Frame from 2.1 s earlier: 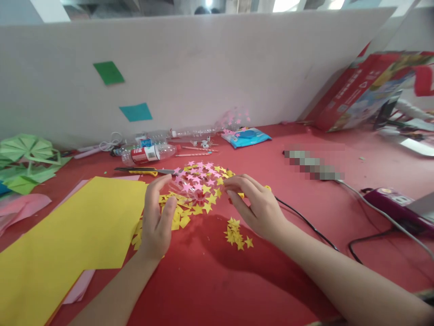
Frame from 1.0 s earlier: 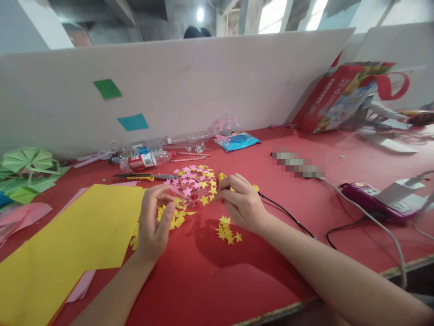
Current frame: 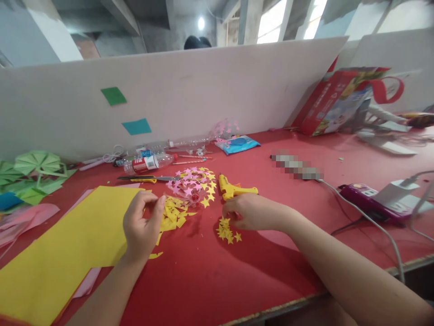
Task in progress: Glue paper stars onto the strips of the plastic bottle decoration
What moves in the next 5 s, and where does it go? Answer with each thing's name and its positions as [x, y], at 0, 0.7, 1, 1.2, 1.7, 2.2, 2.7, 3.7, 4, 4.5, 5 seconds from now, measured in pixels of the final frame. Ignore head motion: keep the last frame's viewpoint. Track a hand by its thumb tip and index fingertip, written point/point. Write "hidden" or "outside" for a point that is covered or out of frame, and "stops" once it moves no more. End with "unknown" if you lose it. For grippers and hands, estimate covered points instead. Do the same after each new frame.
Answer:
yellow hot glue gun: [232, 190] [232, 190] [232, 190] [232, 190] [232, 190] [232, 190] [232, 190] [231, 190] [231, 185] [233, 223] [232, 221]
yellow paper star: hidden hidden hidden hidden hidden hidden hidden [214, 224] [192, 209] [189, 202] [190, 202]
left hand: [164, 199]/[161, 207] [219, 226]/[217, 239] [218, 233]/[222, 239] [219, 236]/[229, 233] [216, 234]/[222, 238] [215, 231]/[217, 238] [216, 231]/[219, 238] [210, 225]/[210, 238] [187, 212]/[190, 221] [186, 207]/[188, 211] [186, 206]/[189, 212]
right hand: [235, 220]/[228, 221] [231, 220]/[230, 223] [234, 224]/[231, 230] [232, 222]/[232, 227] [232, 220]/[229, 220] [234, 217]/[237, 221] [235, 216]/[238, 221] [240, 198]/[235, 191] [241, 193]/[234, 182] [226, 235]/[228, 225] [225, 230]/[234, 226]

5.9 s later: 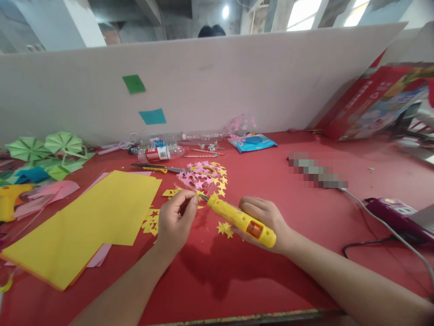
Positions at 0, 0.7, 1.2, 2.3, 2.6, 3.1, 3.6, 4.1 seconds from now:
yellow hot glue gun: [241, 221] [237, 226] [237, 227] [265, 196] stops
yellow paper star: [199, 195] [198, 194] [198, 195] [209, 209] [208, 222] [211, 196] [207, 203] [211, 202]
left hand: [194, 198]/[196, 206] [193, 199]/[196, 206] [192, 199]/[196, 204] [204, 208]/[201, 216] [206, 221]/[204, 229] [198, 204]/[200, 195] [201, 208]/[206, 197] [204, 216]/[208, 192]
right hand: [231, 226]/[247, 227] [240, 220]/[247, 230] [240, 219]/[248, 229] [232, 201]/[221, 201] [210, 218]/[208, 220] [217, 198]/[212, 203] [215, 203]/[211, 204] [220, 201]/[214, 203]

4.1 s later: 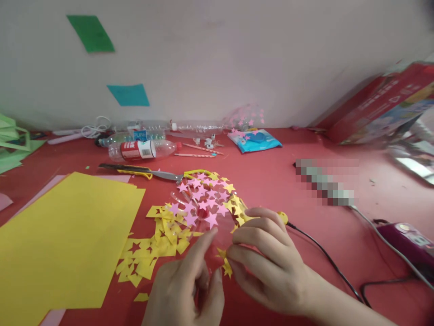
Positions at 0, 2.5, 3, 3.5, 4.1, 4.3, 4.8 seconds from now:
yellow paper star: [222, 254] [225, 255] [224, 250] [222, 251] [219, 250] [218, 240] [213, 232]
right hand: [235, 252]/[228, 258] [237, 246]/[231, 251] [232, 245]/[229, 244] [230, 243]/[227, 240] [234, 244]/[229, 244] [246, 240]/[239, 237] [250, 223]/[245, 206]

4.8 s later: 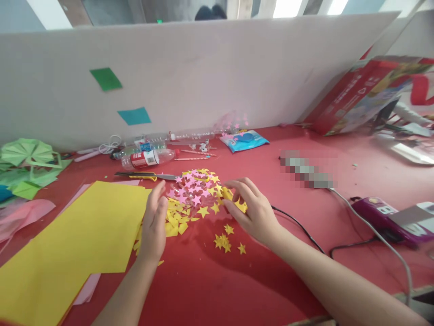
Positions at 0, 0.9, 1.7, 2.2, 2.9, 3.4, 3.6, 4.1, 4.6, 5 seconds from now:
yellow hot glue gun: [237, 201] [237, 201] [237, 201] [237, 201] [237, 201] [237, 201] [237, 201] [237, 201] [237, 196] [254, 232]
yellow paper star: [203, 212] [219, 207] stops
yellow paper star: hidden hidden hidden [223, 241] [222, 239] [219, 237] [220, 238] [217, 235] [206, 230] [196, 221]
left hand: [163, 198]/[165, 183] [166, 203]/[160, 202] [216, 240]/[211, 249] [221, 241]/[214, 255] [223, 240]/[225, 246] [219, 236]/[217, 244] [220, 237]/[217, 246] [216, 236]/[214, 247] [204, 233]/[206, 245] [192, 225]/[196, 233]
right hand: [227, 201]/[222, 189] [239, 185]/[232, 184] [233, 250]/[236, 249] [232, 242]/[234, 246] [228, 247]/[226, 243] [230, 234]/[232, 236] [228, 237]/[227, 233] [244, 215]/[236, 210] [247, 204]/[242, 194] [243, 241]/[243, 230]

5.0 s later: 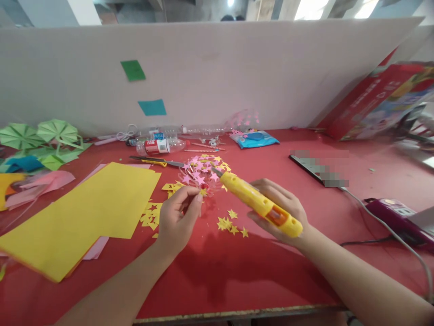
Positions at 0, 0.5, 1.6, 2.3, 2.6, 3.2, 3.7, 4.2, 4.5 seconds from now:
yellow hot glue gun: [259, 203] [250, 208] [267, 178] [250, 187] stops
yellow paper star: [203, 192] [199, 190] [204, 191] [224, 213] [228, 222] [227, 214] [227, 217] [221, 190] [217, 192]
left hand: [199, 195]/[202, 203] [197, 193]/[199, 200] [203, 193]/[205, 201] [223, 214]/[222, 223] [226, 224]/[224, 229] [222, 222]/[220, 229] [222, 225]/[226, 235] [211, 191]/[211, 184] [207, 193]/[213, 186]
right hand: [247, 210]/[248, 201] [242, 224]/[244, 221] [257, 186]/[260, 182] [238, 206]/[233, 206] [233, 211]/[227, 212] [232, 215]/[226, 211] [235, 210]/[232, 217] [226, 185]/[221, 193] [227, 188]/[222, 196]

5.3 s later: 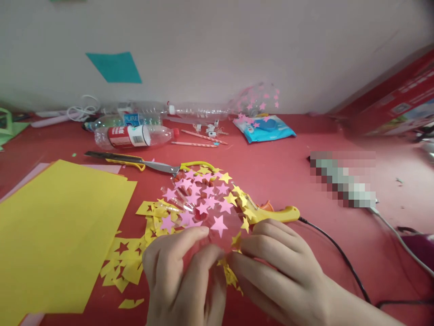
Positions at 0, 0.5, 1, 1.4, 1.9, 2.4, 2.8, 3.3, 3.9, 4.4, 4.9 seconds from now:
yellow hot glue gun: [264, 214] [264, 214] [264, 214] [264, 214] [264, 214] [264, 214] [264, 214] [264, 214] [264, 214] [259, 216] [258, 203]
plastic bottle decoration with pink and yellow stars: [205, 206] [205, 207] [205, 209] [205, 207] [205, 203] [206, 207] [206, 210] [197, 210] [200, 208] [199, 200] [199, 200]
yellow paper star: [237, 240] hidden hidden hidden hidden hidden hidden [228, 262] [226, 246] [230, 225] [230, 225]
yellow paper star: [222, 261] [225, 261] [224, 260] [222, 259] [211, 247] [207, 252] [203, 266] [204, 257] hidden hidden hidden
left hand: [203, 257]/[217, 251] [203, 256]/[217, 253] [205, 255]/[217, 251] [206, 253]/[217, 245] [203, 251]/[208, 231] [192, 244]/[203, 237] [187, 242]/[180, 232] [134, 203]/[153, 180] [143, 206]/[155, 195] [141, 208]/[152, 200] [145, 207]/[157, 197]
right hand: [243, 263]/[229, 267] [243, 259]/[231, 267] [240, 256]/[231, 265] [234, 254]/[231, 262] [241, 265]/[221, 257] [237, 272]/[218, 260] [244, 281]/[219, 269] [254, 221]/[240, 202] [262, 198]/[248, 184] [290, 215]/[268, 199] [286, 211]/[264, 199]

